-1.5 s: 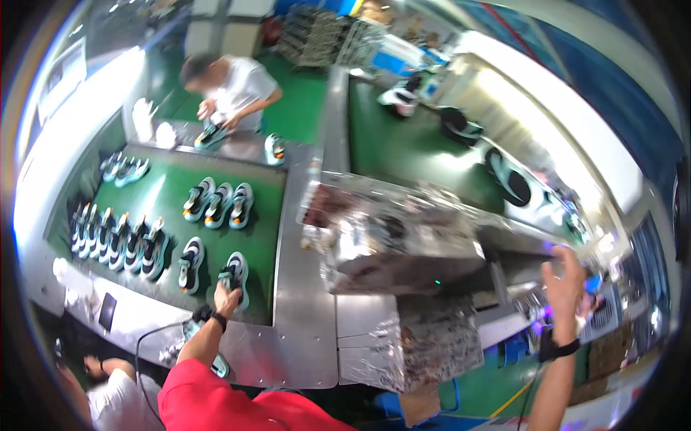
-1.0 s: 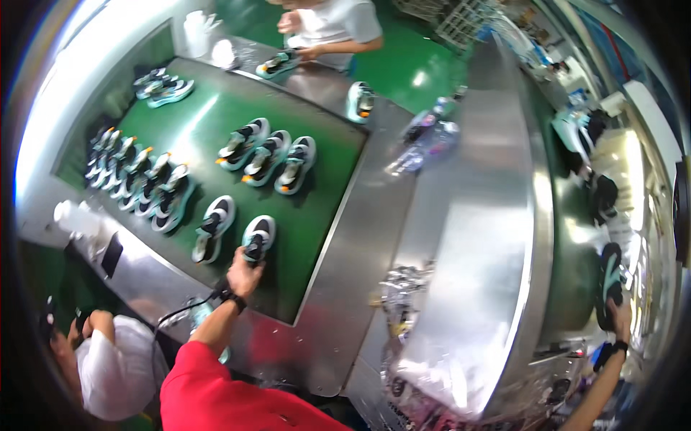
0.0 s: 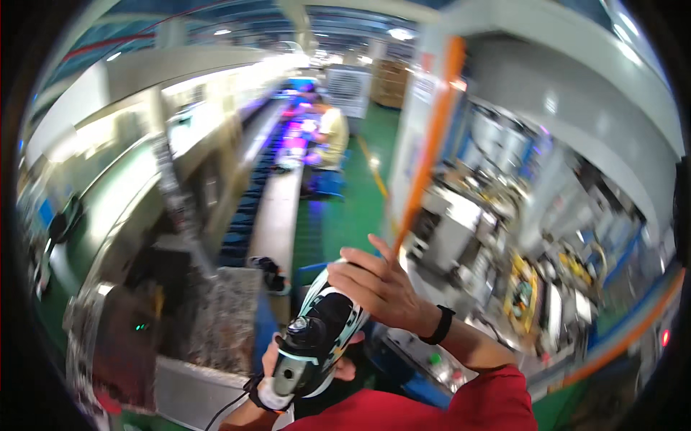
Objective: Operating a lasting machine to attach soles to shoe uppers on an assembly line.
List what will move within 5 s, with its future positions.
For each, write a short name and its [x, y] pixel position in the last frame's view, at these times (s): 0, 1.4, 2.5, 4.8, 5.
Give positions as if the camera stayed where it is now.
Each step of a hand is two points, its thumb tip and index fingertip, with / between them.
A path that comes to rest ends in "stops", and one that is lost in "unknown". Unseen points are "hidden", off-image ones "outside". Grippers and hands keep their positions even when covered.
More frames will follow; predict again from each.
black and mint sneaker: [318, 332] [546, 298] [500, 289] hidden hidden
black and mint sneaker: hidden [506, 299] [413, 324] outside outside
left hand: [271, 332]/[342, 329] [500, 299]/[499, 301] [407, 335]/[401, 336] outside outside
right hand: [351, 294]/[332, 278] [551, 295]/[558, 294] [417, 350]/[419, 344] [44, 224]/[33, 236] unknown

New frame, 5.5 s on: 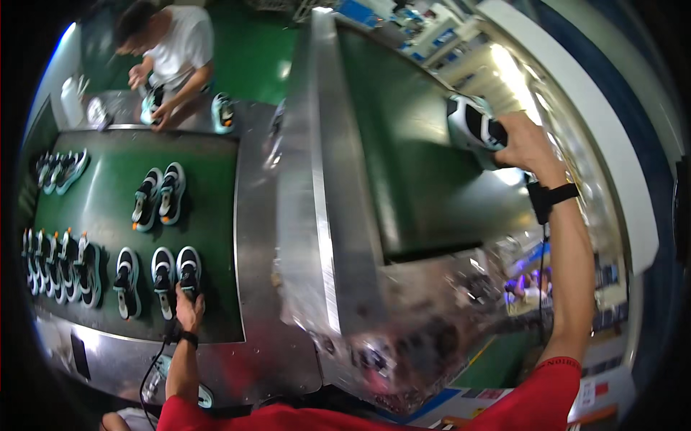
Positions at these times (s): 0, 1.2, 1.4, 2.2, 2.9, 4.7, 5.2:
black and mint sneaker: [475, 127] outside outside outside outside hidden hidden
black and mint sneaker: hidden outside outside outside outside outside [240, 320]
left hand: [199, 298]/[178, 282] outside outside outside outside [320, 426]/[314, 423] [234, 290]/[231, 290]
right hand: [507, 149]/[506, 130] outside unknown

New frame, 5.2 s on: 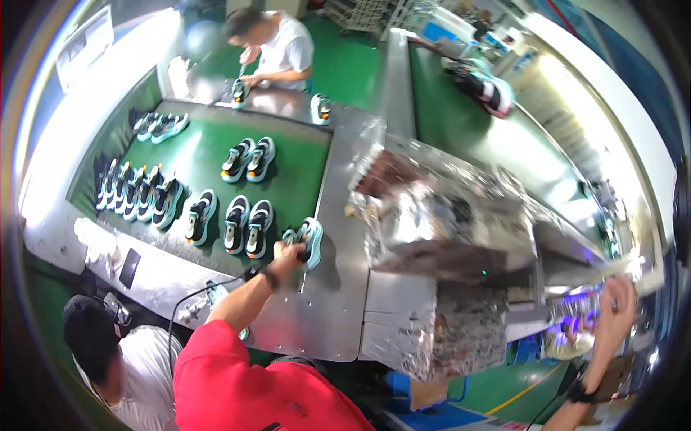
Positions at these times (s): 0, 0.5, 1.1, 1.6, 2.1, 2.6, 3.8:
black and mint sneaker: [304, 244] [284, 163] [273, 161] stops
black and mint sneaker: [480, 86] [476, 80] [578, 178] outside outside hidden outside
left hand: [303, 246]/[300, 247] [290, 186]/[279, 171] [404, 333]/[409, 350] outside outside outside outside
right hand: [606, 295]/[618, 279] [508, 108]/[513, 88] [613, 214]/[616, 200] outside outside unknown

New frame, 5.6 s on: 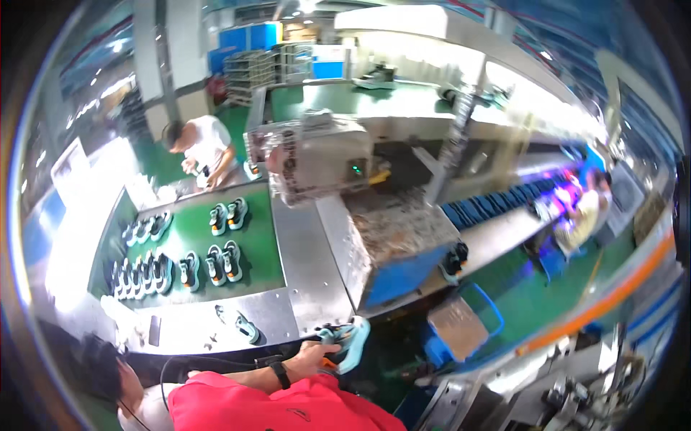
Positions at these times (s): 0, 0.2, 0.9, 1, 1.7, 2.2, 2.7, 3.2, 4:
black and mint sneaker: [341, 343] [298, 306] [250, 221] [250, 219] [242, 215] stops
black and mint sneaker: [376, 79] [376, 79] [376, 79] [376, 79] [343, 82] [405, 145] [508, 426] hidden outside
black and mint sneaker: hidden hidden hidden hidden hidden hidden outside outside [569, 419]
left hand: [335, 358]/[334, 354] [297, 310]/[296, 314] [254, 229]/[245, 229] [256, 228]/[246, 227] [284, 260]/[285, 264] [346, 205]/[372, 179] [501, 424]/[509, 420] outside [515, 413]/[515, 409]

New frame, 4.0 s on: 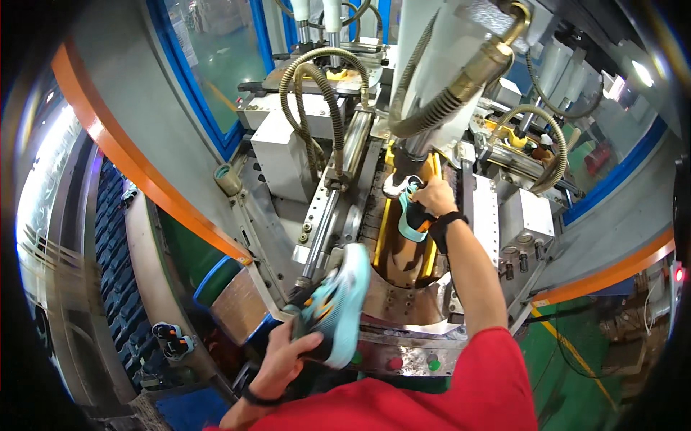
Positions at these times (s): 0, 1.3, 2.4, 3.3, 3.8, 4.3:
black and mint sneaker: [333, 307] [293, 379] outside outside stops
left hand: [320, 335]/[317, 314] [285, 393]/[284, 386] outside outside outside unknown
right hand: [417, 196]/[429, 189] [326, 349]/[325, 334] [243, 390]/[247, 387] unknown

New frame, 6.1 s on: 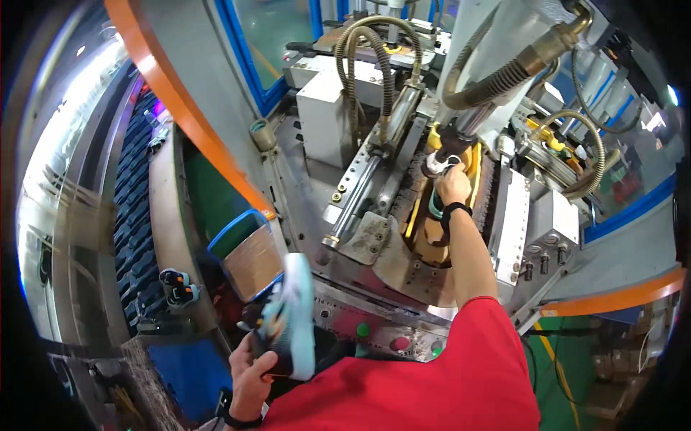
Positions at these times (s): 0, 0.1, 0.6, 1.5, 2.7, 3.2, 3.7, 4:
black and mint sneaker: [443, 185] [451, 185] [439, 201] hidden hidden hidden hidden hidden
black and mint sneaker: [283, 318] [257, 336] [271, 407] outside outside outside hidden hidden
black and mint sneaker: hidden hidden hidden hidden hidden hidden [208, 415] [376, 331]
left hand: [276, 352]/[271, 326] [258, 365]/[252, 344] [285, 404]/[287, 397] outside outside outside [189, 407]/[194, 393] [362, 359]/[342, 314]
right hand: [447, 174]/[461, 168] [450, 174]/[464, 164] [355, 306]/[353, 302] [68, 317]/[62, 313] unknown

